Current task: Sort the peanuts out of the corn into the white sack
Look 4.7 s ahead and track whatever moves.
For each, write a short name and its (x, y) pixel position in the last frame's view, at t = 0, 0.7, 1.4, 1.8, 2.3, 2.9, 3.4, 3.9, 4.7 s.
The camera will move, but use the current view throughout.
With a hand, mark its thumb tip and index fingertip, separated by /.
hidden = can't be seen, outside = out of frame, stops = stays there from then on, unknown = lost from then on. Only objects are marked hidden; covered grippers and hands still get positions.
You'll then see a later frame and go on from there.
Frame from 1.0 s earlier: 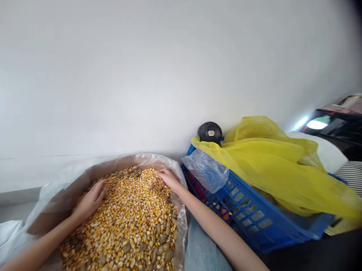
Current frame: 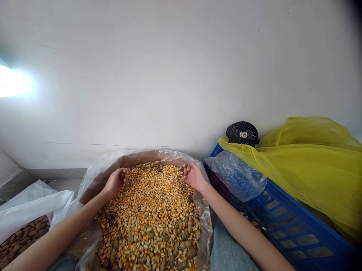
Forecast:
handful of peanuts in shells: (186, 172) (171, 174) (173, 174) (176, 171) (174, 170) (184, 182) (187, 172) (175, 170) (159, 167)
small handful of peanuts in shells: (123, 176) (125, 177) (123, 180) (121, 181) (116, 181) (121, 183) (125, 184) (120, 182) (133, 171)
left hand: (126, 170)/(126, 174) (130, 175)/(129, 177) (126, 177)/(125, 178) (127, 180)/(122, 185) (123, 175)/(124, 177) (126, 175)/(123, 182) (131, 184)/(128, 186) (123, 173)/(123, 181) (136, 162)/(138, 167)
right hand: (189, 162)/(185, 169) (170, 176)/(171, 176) (173, 177)/(173, 175) (175, 163)/(172, 168) (172, 166)/(170, 169) (182, 187)/(184, 186) (187, 162)/(186, 166) unknown

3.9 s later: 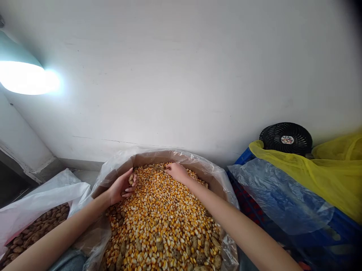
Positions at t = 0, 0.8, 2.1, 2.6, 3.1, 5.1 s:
handful of peanuts in shells: (191, 175) (173, 169) (177, 167) (173, 171) (177, 173) outside
small handful of peanuts in shells: (132, 181) (145, 171) (157, 167) (155, 167) hidden outside
left hand: (135, 172)/(135, 181) (149, 162)/(151, 167) (160, 169)/(159, 167) (161, 159)/(161, 164) (158, 168)/(156, 167) outside/(10, 255)

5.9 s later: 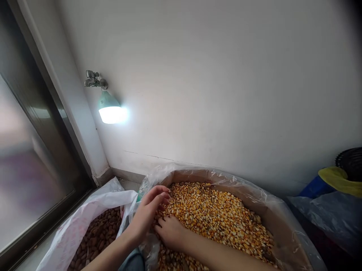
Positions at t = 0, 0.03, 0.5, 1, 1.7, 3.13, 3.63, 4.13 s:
left hand: (165, 193)/(167, 191) (170, 191)/(172, 190) (190, 196)/(189, 191) (189, 196)/(189, 192) (191, 202)/(192, 198) (184, 186)/(185, 181) (187, 187)/(188, 188) (190, 188)/(189, 190)
right hand: (160, 238)/(158, 231) (162, 237)/(160, 232) (214, 224)/(207, 214) outside/(165, 255) (235, 191)/(228, 192) (238, 191)/(234, 192) unknown

